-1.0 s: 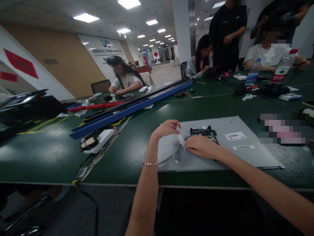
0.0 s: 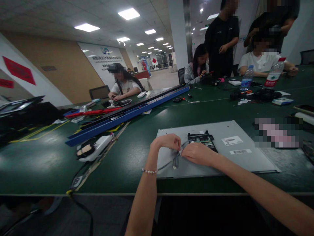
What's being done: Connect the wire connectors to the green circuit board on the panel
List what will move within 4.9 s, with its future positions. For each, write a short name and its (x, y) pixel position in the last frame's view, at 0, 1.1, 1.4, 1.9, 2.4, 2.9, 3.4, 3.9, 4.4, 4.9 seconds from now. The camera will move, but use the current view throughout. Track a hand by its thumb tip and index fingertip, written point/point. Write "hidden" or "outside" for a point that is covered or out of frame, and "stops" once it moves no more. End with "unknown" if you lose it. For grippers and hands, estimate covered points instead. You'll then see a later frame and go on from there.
grey metal display panel: (213, 149) (210, 149) (209, 149) (190, 149) (169, 148) (155, 148) (151, 147) stops
green circuit board in black bracket: (202, 140) (202, 140) (202, 140) (202, 140) (202, 140) (150, 145) (149, 144) (148, 139) (145, 136) (145, 137)
long white tape strip: (180, 151) (181, 147) (123, 152) (123, 152) (123, 152) (123, 152) (123, 152) (123, 152) (123, 152) (134, 126)
left hand: (178, 151)/(179, 149) (182, 149)/(178, 146) (183, 135)/(178, 138) (186, 129)/(185, 133) (184, 153)/(185, 152) (158, 160)/(159, 155) (156, 155)/(145, 143) (159, 146)/(149, 137) (157, 142)/(147, 134) (130, 147)/(131, 143)

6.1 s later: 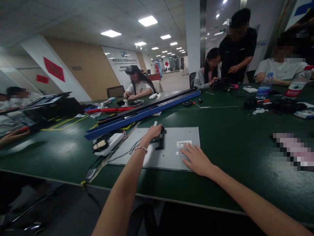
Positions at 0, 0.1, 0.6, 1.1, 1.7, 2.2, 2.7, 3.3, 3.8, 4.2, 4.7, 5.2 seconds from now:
grey metal display panel: (160, 147) (160, 147) (167, 152) (176, 156) (197, 159) (215, 160) (222, 160) stops
green circuit board in black bracket: (159, 136) (159, 136) (159, 136) (159, 136) (159, 136) (159, 136) (159, 136) (211, 146) (217, 152) (218, 153) (216, 153) (215, 154)
left hand: (161, 128)/(163, 126) (160, 128)/(163, 125) (138, 136)/(137, 132) (135, 138)/(136, 137) (149, 138)/(151, 138) (166, 143)/(165, 139) (180, 146)/(175, 136) (201, 154)/(199, 133) (206, 164)/(205, 138) (207, 164)/(205, 138) stops
right hand: (183, 160)/(181, 150) (183, 160)/(181, 150) (194, 168)/(189, 156) (218, 149)/(217, 141) (250, 150)/(246, 140) (261, 152)/(260, 141) (256, 157)/(252, 146) (252, 161)/(246, 151) (253, 161)/(247, 151) (253, 161)/(246, 151) (234, 152)/(228, 140) (222, 163)/(215, 140)

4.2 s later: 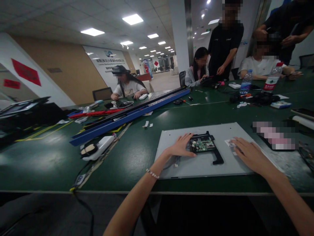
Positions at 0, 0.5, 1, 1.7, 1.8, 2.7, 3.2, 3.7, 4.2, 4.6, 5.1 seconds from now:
long white tape strip: (147, 124) (147, 124) (147, 124) (147, 124) (147, 124) (156, 128) (162, 131) (165, 134) stops
short white tape strip: (151, 125) (151, 125) (151, 125) (151, 125) hidden hidden hidden hidden hidden (201, 132) (199, 133)
left hand: (196, 157)/(194, 133) (196, 158)/(193, 134) (196, 159)/(193, 134) (171, 134)/(170, 125) (160, 130)/(159, 124) (152, 125)/(154, 124) (168, 135)/(169, 137) (188, 132)/(188, 133) (206, 141)/(207, 139) (196, 137)/(198, 132) (192, 138)/(194, 134)
right hand: (236, 150)/(231, 142) (219, 143)/(215, 133) (210, 154)/(203, 134) (209, 149)/(203, 134) (209, 148)/(204, 134) unknown

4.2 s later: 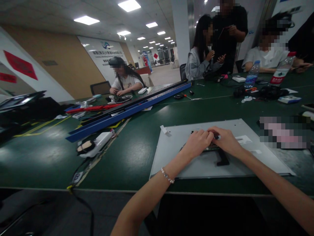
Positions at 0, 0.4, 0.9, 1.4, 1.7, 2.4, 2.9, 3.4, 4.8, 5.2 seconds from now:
long white tape strip: (165, 130) (165, 130) (165, 130) (165, 130) (165, 130) (165, 130) hidden hidden (166, 131) (174, 125)
left hand: (208, 138)/(209, 137) (198, 134)/(199, 128) (193, 135)/(195, 130) (193, 135)/(195, 131) (193, 135)/(195, 131) (193, 135)/(195, 131) (178, 125)/(179, 121) (168, 132)/(166, 127) (159, 129)/(162, 126) (169, 122)/(171, 120)
right hand: (212, 137)/(207, 134) (215, 130)/(211, 129) (210, 130)/(206, 131) (209, 132)/(206, 133) (209, 132)/(205, 133) (208, 132)/(204, 132) (212, 127)/(207, 126) stops

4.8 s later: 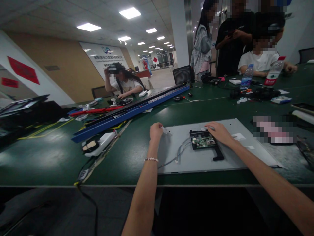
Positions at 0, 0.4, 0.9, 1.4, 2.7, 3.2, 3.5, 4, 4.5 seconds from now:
grey metal display panel: (209, 146) (209, 146) (209, 146) (209, 146) (209, 146) (204, 146) (192, 146) (168, 145) (152, 146)
long white tape strip: (166, 131) (173, 125) (182, 146) hidden (183, 149) (124, 150) stops
left hand: (159, 129)/(163, 126) (169, 122)/(170, 121) (176, 142)/(180, 140) (181, 146)/(184, 142) (184, 151)/(184, 143) (179, 149)/(179, 142) (178, 152)/(179, 145) (181, 153)/(184, 147) (180, 153)/(183, 148)
right hand: (208, 127)/(204, 128) (209, 127)/(205, 126) (194, 158)/(185, 154) (190, 163)/(184, 160) (235, 150)/(226, 141) (248, 161)/(244, 148) (230, 170)/(229, 149) (194, 169)/(197, 151) (180, 168)/(178, 151)

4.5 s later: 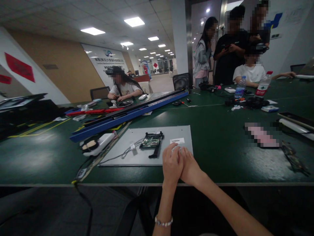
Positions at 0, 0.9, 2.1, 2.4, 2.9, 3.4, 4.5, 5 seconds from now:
grey metal display panel: (152, 146) (152, 146) (152, 146) (152, 146) (152, 146) (152, 146) (165, 148) (166, 148)
green circuit board in black bracket: (152, 142) (146, 133) (148, 129) stops
long white tape strip: (133, 148) (133, 148) (147, 123) stops
left hand: (179, 152)/(181, 148) (155, 137)/(150, 132) (146, 125)/(148, 125) (150, 128)/(152, 127) (142, 127)/(142, 123) (132, 135)/(128, 136) (125, 145)/(126, 144) (126, 141)/(124, 140)
right hand: (178, 168)/(177, 152) (172, 169)/(175, 153) (171, 167)/(173, 154) unknown

